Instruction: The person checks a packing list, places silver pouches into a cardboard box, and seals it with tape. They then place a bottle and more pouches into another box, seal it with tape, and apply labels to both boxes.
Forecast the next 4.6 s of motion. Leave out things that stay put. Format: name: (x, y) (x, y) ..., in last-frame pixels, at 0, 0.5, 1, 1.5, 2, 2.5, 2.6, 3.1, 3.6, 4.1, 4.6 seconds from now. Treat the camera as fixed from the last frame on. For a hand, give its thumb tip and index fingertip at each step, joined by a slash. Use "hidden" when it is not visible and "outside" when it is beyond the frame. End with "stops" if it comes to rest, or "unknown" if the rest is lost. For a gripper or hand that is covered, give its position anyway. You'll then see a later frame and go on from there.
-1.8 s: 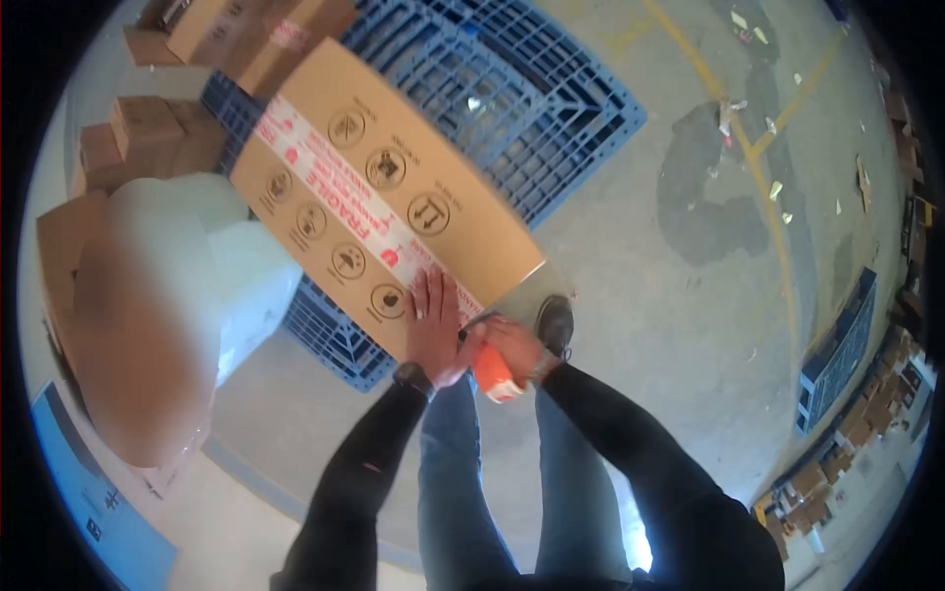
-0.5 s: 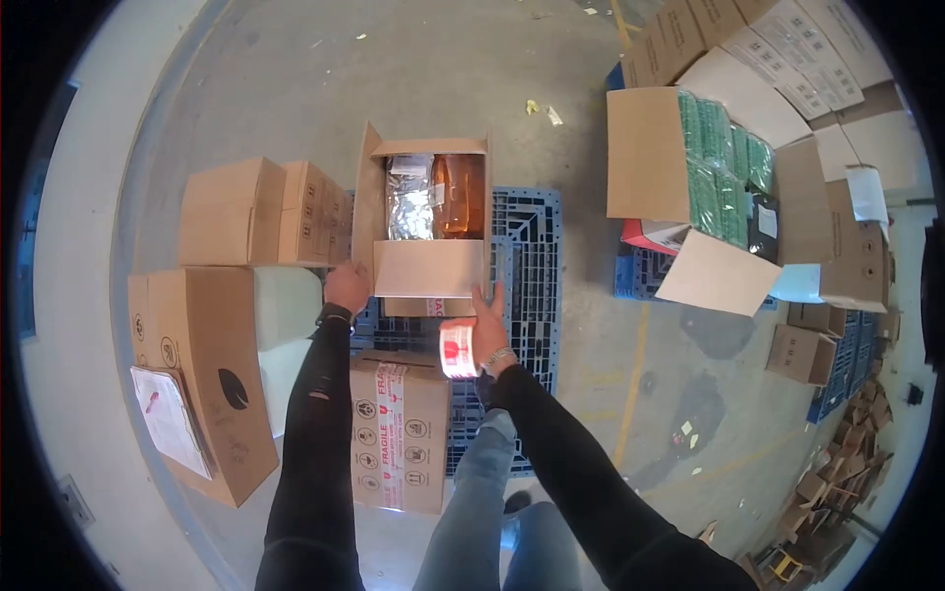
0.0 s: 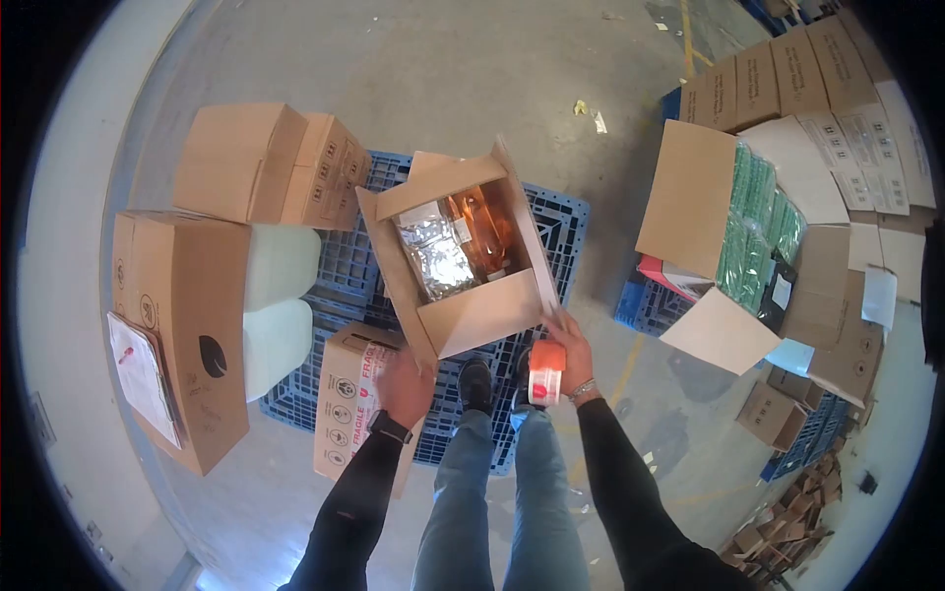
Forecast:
orange tape dispenser with fragile tape: (545, 372) (593, 284) (508, 289) (525, 268) (493, 173) (444, 148) (440, 140) (458, 225) (499, 380) (531, 370) (487, 363)
cardboard box with bottle and silver pouches: (458, 254) (458, 252) (451, 251) (460, 246) (453, 240) (455, 244) (456, 245) (464, 261) (469, 263) (460, 252) (438, 241)
left hand: (429, 359)/(405, 338) (484, 295)/(447, 224) (432, 242)/(383, 210) (455, 226)/(407, 175) (450, 222)/(405, 177) (448, 220)/(405, 178) (449, 221)/(405, 179) (420, 211)/(408, 185) (450, 224)/(415, 184) (449, 321)/(402, 313) (404, 315)/(383, 304)
right hand: (541, 350)/(543, 318) (570, 274)/(551, 230) (507, 262)/(477, 234) (496, 245)/(472, 230) (434, 161)/(424, 152) (404, 149)/(414, 151) (403, 146)/(407, 150) (435, 207)/(439, 195) (499, 365)/(496, 355) (525, 345)/(530, 329) (491, 322)/(475, 325)

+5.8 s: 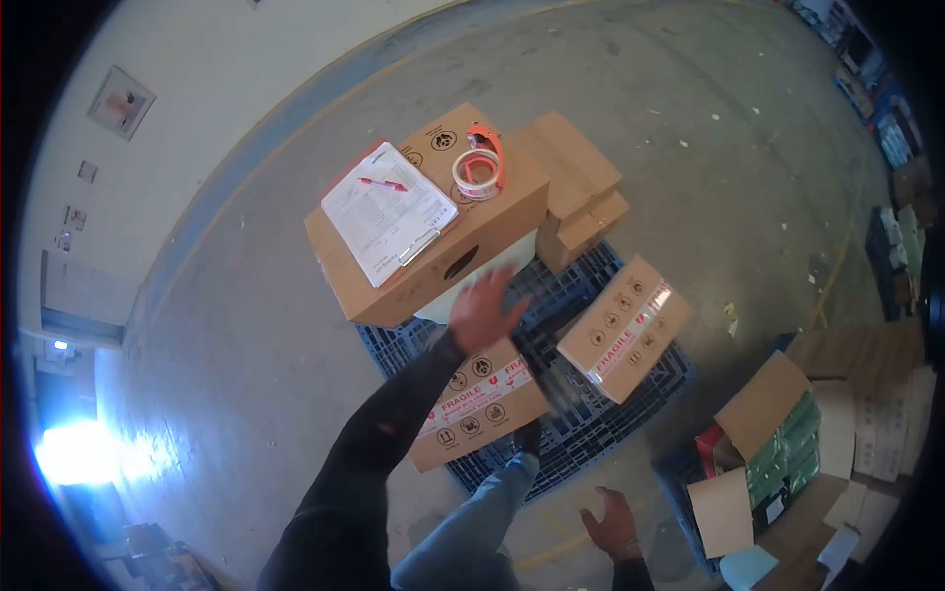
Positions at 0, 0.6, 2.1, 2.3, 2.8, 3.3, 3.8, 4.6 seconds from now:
left hand: (519, 309)/(508, 269) (327, 502)/(337, 481) outside outside outside outside outside outside
right hand: (583, 514)/(599, 491) outside outside outside outside outside outside unknown

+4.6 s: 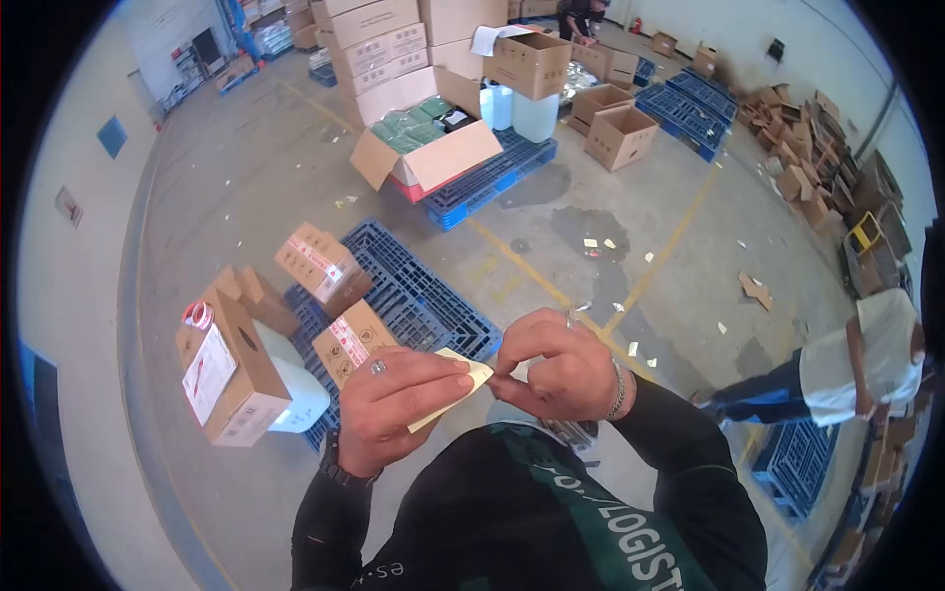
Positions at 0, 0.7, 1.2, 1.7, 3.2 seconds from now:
red and white attention label: (455, 381) (135, 499) (142, 264) (244, 221) (285, 249)
left hand: (455, 397)/(467, 381) (408, 436)/(409, 403) (338, 354)/(337, 350) (260, 326)/(260, 326) (393, 395)/(400, 398)
right hand: (494, 382)/(528, 383) (437, 409)/(456, 405) (360, 343)/(334, 331) (315, 275)/(319, 273) (297, 260)/(301, 245)

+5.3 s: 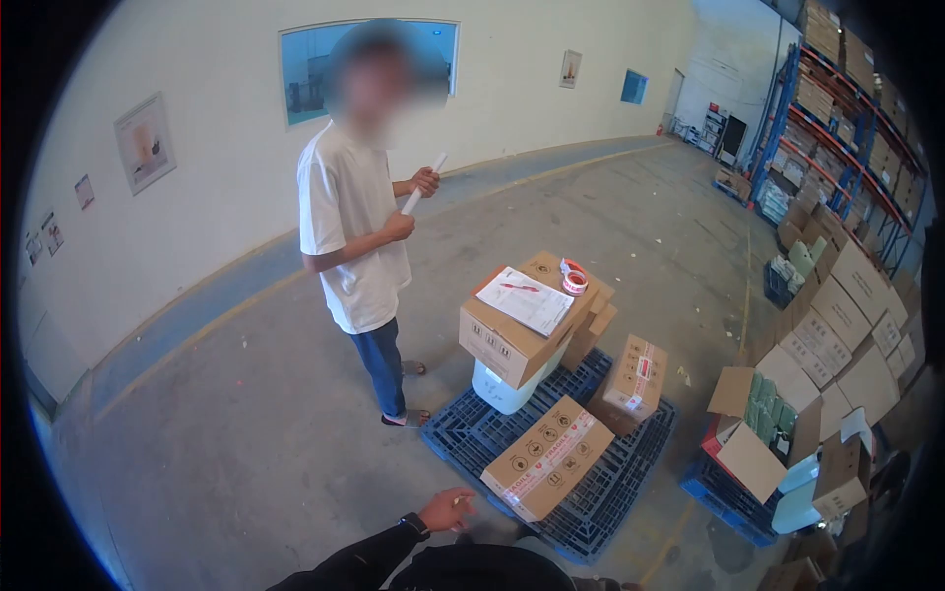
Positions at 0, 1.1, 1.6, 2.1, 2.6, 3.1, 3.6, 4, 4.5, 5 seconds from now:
red and white attention label: hidden (591, 506) (597, 517) (613, 534) (607, 531) (614, 530) (625, 513) (622, 463) (564, 446) (552, 455)
left hand: (471, 498)/(475, 499) (607, 500)/(618, 483) (601, 518)/(623, 506) (603, 531)/(635, 528) (602, 531)/(630, 526) (602, 529)/(636, 523) (626, 513)/(640, 486) (586, 468)/(586, 464) (517, 552)/(503, 545) (521, 587)/(509, 588)
right hand: outside (642, 499)/(658, 487) (635, 528)/(652, 517) (645, 536)/(677, 544) (636, 538)/(666, 545) (644, 532)/(680, 540) (635, 511)/(656, 511) (638, 459)/(640, 447) (576, 442)/(579, 446) (583, 443)/(590, 436)

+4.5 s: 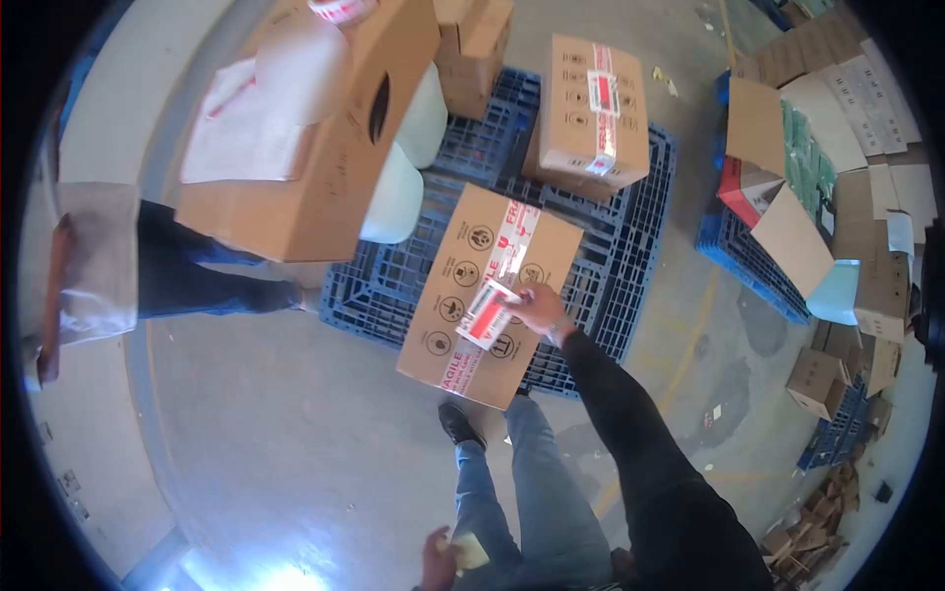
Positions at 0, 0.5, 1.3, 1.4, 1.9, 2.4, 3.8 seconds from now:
left hand: (461, 548)/(445, 530) (493, 561)/(485, 551) (388, 552)/(400, 528) (391, 585)/(403, 554) outside outside (744, 574)/(744, 563)
right hand: (504, 306)/(516, 304) (529, 272)/(538, 254) outside outside outside outside outside

